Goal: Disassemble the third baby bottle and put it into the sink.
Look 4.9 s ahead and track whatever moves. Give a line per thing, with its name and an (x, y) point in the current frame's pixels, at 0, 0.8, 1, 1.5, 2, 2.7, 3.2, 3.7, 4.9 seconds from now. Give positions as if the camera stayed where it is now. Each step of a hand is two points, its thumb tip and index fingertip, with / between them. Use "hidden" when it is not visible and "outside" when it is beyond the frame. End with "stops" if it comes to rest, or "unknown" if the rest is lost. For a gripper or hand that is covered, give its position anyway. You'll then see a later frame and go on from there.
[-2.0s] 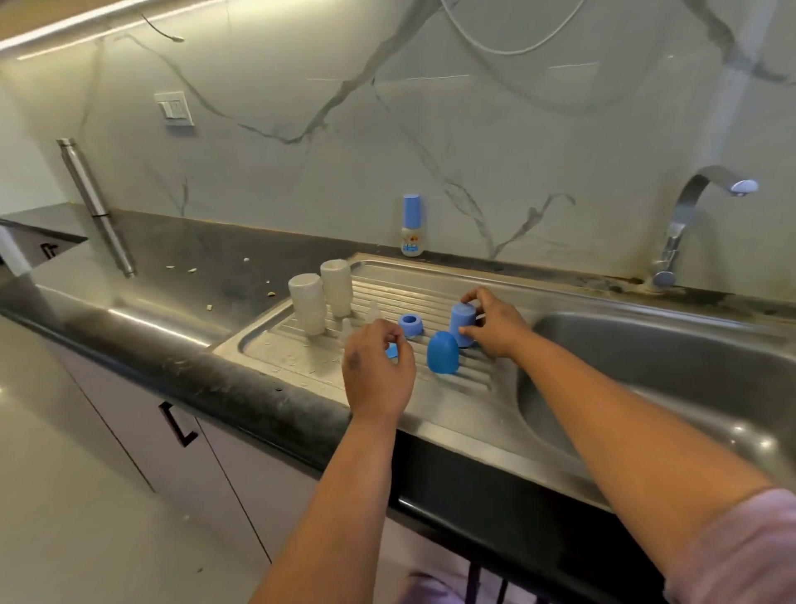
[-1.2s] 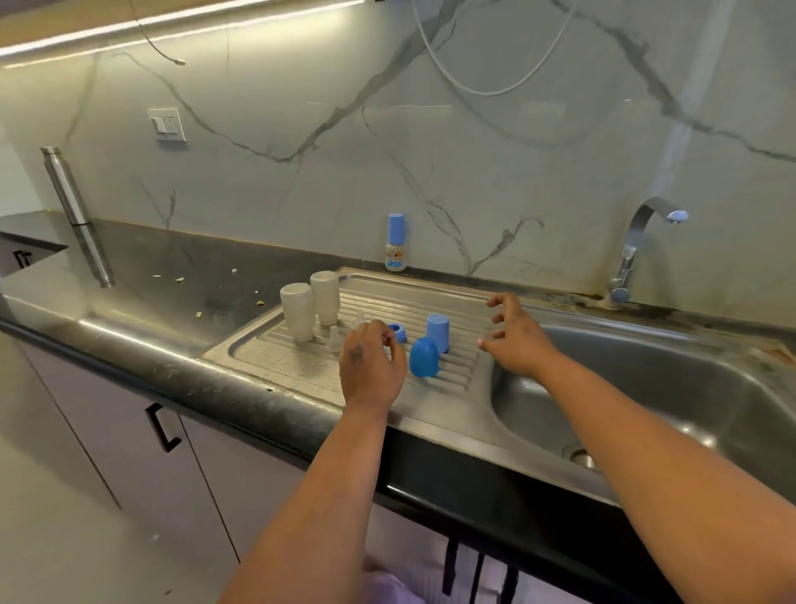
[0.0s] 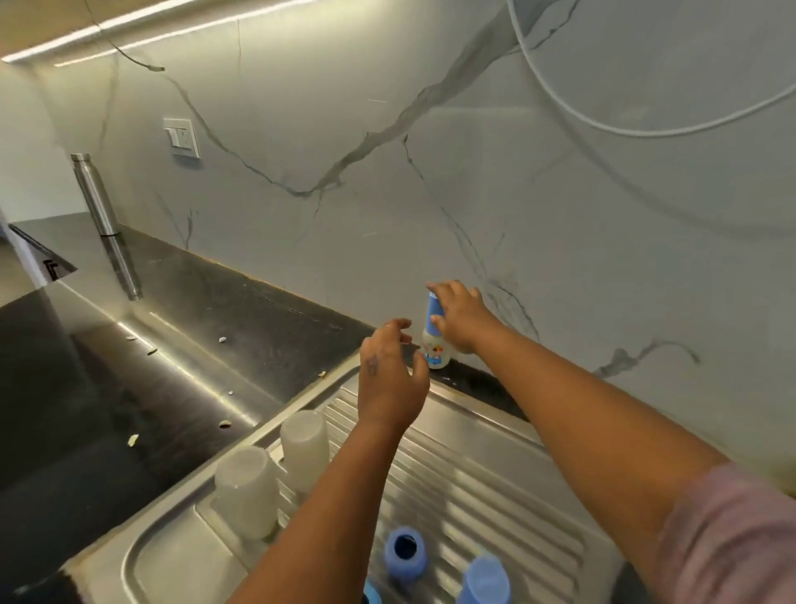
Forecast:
small clear printed baby bottle: (435, 350) (517, 421) outside outside outside outside outside outside hidden
light blue bottle cap: (435, 309) (586, 434) outside hidden hidden hidden hidden hidden hidden
left hand: (421, 351)/(412, 322) (508, 427)/(507, 398) outside outside outside outside outside outside outside
right hand: (433, 312)/(430, 278) (555, 379)/(560, 344) outside outside outside outside outside outside outside

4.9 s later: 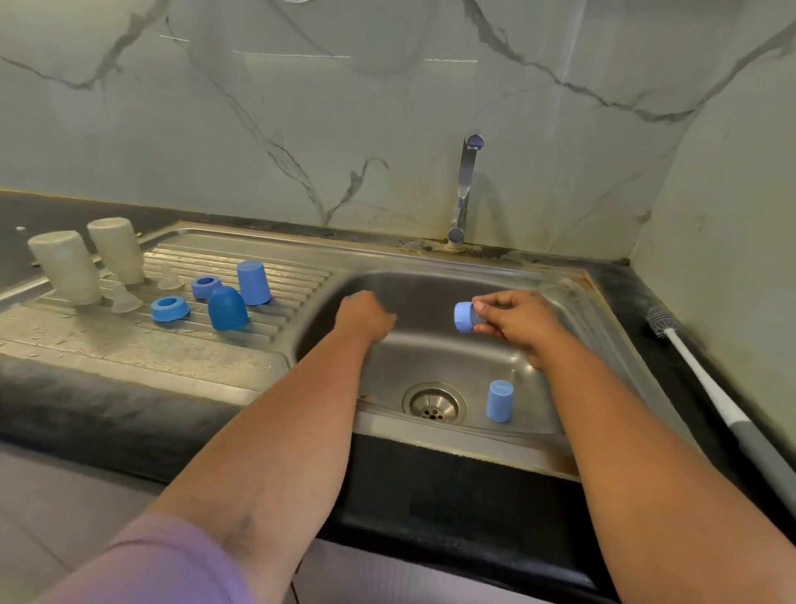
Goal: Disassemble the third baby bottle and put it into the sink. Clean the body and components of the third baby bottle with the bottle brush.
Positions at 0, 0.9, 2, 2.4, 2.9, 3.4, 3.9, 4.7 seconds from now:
light blue screw ring: (464, 316) (452, 292) (448, 277) (445, 285) (447, 302) (487, 412) (475, 418) (475, 418)
clear bottle nipple: (479, 316) (467, 294) (462, 281) (458, 288) (437, 310) hidden hidden hidden
white and grey bottle brush: (729, 411) (729, 411) (729, 411) (729, 411) (729, 411) (729, 411) (729, 411) (516, 344)
left hand: (390, 312)/(378, 314) (455, 292)/(456, 279) (449, 275)/(449, 267) (445, 281)/(446, 277) (450, 293)/(445, 303) (441, 391)/(409, 379) (545, 350)/(521, 327) (405, 310)/(396, 311)
right hand: (474, 308)/(471, 304) (461, 294)/(464, 283) (464, 269)/(463, 273) (457, 289)/(459, 280) (447, 314)/(448, 288) (482, 401)/(496, 399) (574, 322)/(584, 326) (536, 353)/(531, 348)

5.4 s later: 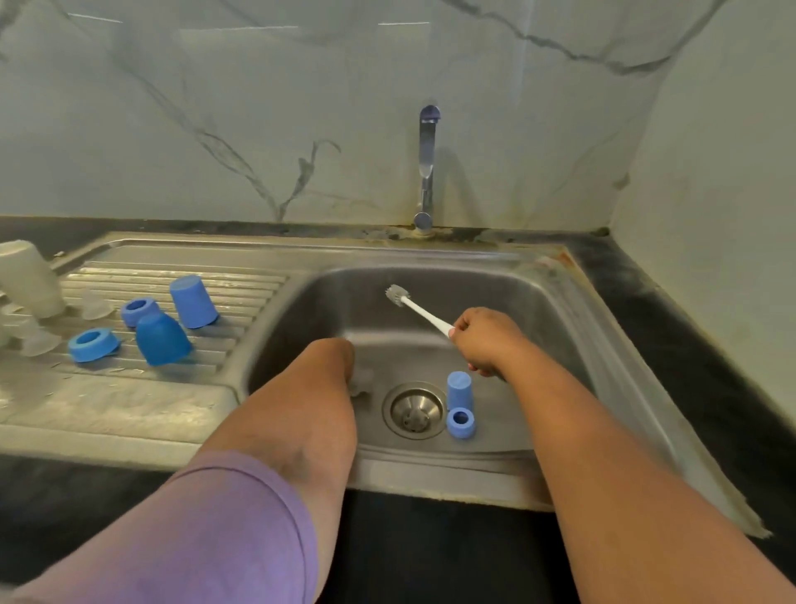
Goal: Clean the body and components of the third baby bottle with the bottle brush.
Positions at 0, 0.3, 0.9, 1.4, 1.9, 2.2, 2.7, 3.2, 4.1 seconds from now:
small clear printed baby bottle: (361, 381) (372, 310) (296, 266) (291, 249) (277, 252) (331, 242) (268, 256) (284, 257) (318, 258)
white and grey bottle brush: (448, 330) (461, 308) (395, 305) (382, 305) (393, 317) (410, 289) (393, 317) (407, 321) (420, 281)
left hand: (346, 398)/(338, 379) (384, 303)/(349, 303) (305, 253)/(317, 262) (294, 239)/(311, 247) (279, 240)/(293, 249) (326, 237)/(345, 243) (274, 239)/(288, 254) (290, 241)/(297, 254) (331, 241)/(335, 252)
right hand: (452, 329)/(457, 338) (464, 304)/(469, 315) (403, 312)/(389, 278) (379, 314)/(369, 280) (391, 319)/(378, 293) (409, 292)/(403, 264) (386, 320)/(372, 295) (398, 325)/(385, 295) (417, 285)/(409, 258)

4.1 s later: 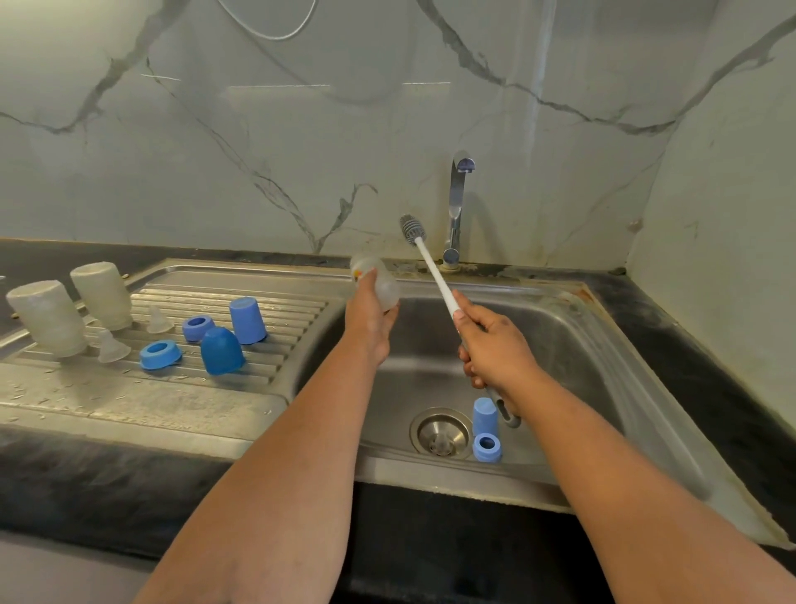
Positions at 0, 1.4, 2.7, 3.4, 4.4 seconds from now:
white and grey bottle brush: (454, 309) (449, 341) (439, 323) stops
left hand: (378, 270)/(378, 281) (353, 275)/(359, 292) (375, 260)/(384, 271) (382, 267)/(384, 284) (359, 269)/(374, 272)
right hand: (457, 309)/(449, 286) (451, 347)/(438, 324) (435, 330)/(430, 298) (440, 321)/(431, 297) (441, 319)/(431, 295)

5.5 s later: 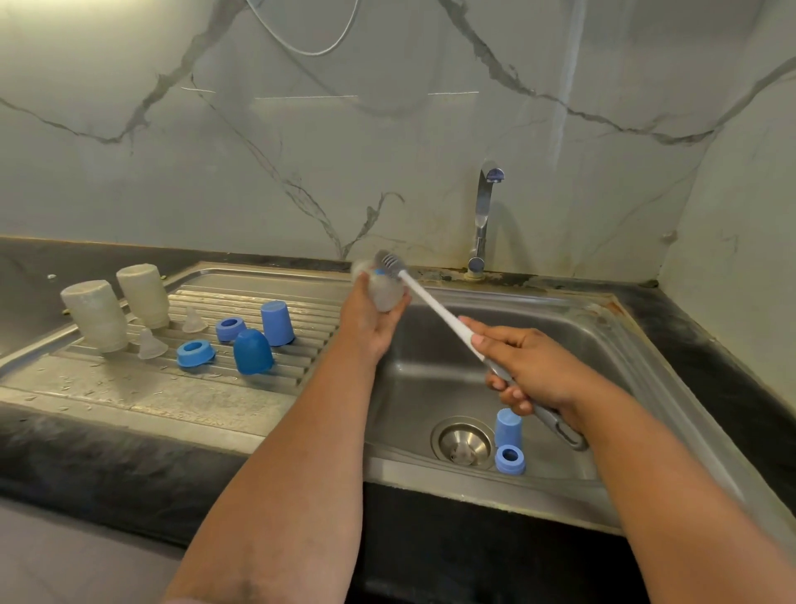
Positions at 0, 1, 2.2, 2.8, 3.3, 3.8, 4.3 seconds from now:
small clear printed baby bottle: (379, 285) (382, 293) (363, 283) (385, 289) (389, 294) (433, 300) (409, 303)
white and grey bottle brush: (469, 338) (473, 343) (466, 342) (473, 338) (477, 342) (490, 331) (490, 332)
left hand: (371, 270)/(380, 276) (375, 276)/(384, 284) (352, 266)/(362, 277) (408, 291)/(385, 283) (408, 304)/(384, 299) (428, 314)/(415, 276) (427, 305)/(416, 299)
right hand: (472, 337)/(455, 315) (478, 345)/(461, 320) (470, 343)/(452, 313) (480, 340)/(466, 314) (481, 345)/(467, 323) (493, 333)/(481, 308) (494, 335)/(481, 312)

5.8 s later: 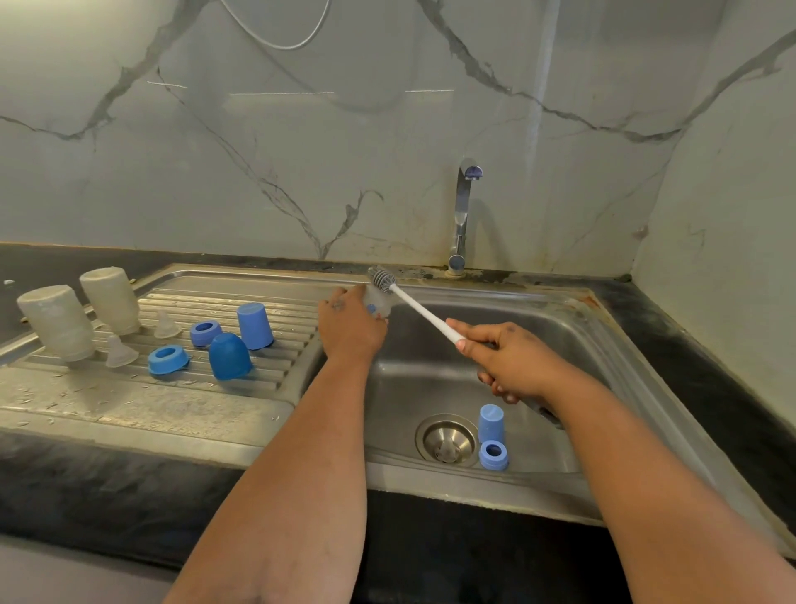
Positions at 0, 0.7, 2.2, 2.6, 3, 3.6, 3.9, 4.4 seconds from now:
small clear printed baby bottle: (377, 301) (364, 303) (381, 296) (377, 301) (398, 301) (345, 303) (366, 304) (365, 304)
white and grey bottle brush: (453, 335) (460, 344) (466, 334) (468, 340) (481, 336) (468, 340) (463, 340) (454, 343)
left hand: (380, 312)/(359, 281) (369, 316)/(345, 282) (396, 289)/(366, 280) (393, 299)/(363, 287) (408, 306)/(385, 285) (367, 304)/(332, 292) (385, 294)/(350, 294) (372, 288)/(348, 298)
right hand: (461, 338)/(445, 317) (465, 347)/(448, 326) (471, 335)/(457, 314) (473, 343)/(459, 321) (486, 337)/(473, 317) (469, 343)/(462, 339) (463, 344)/(453, 314) (458, 347)/(441, 322)

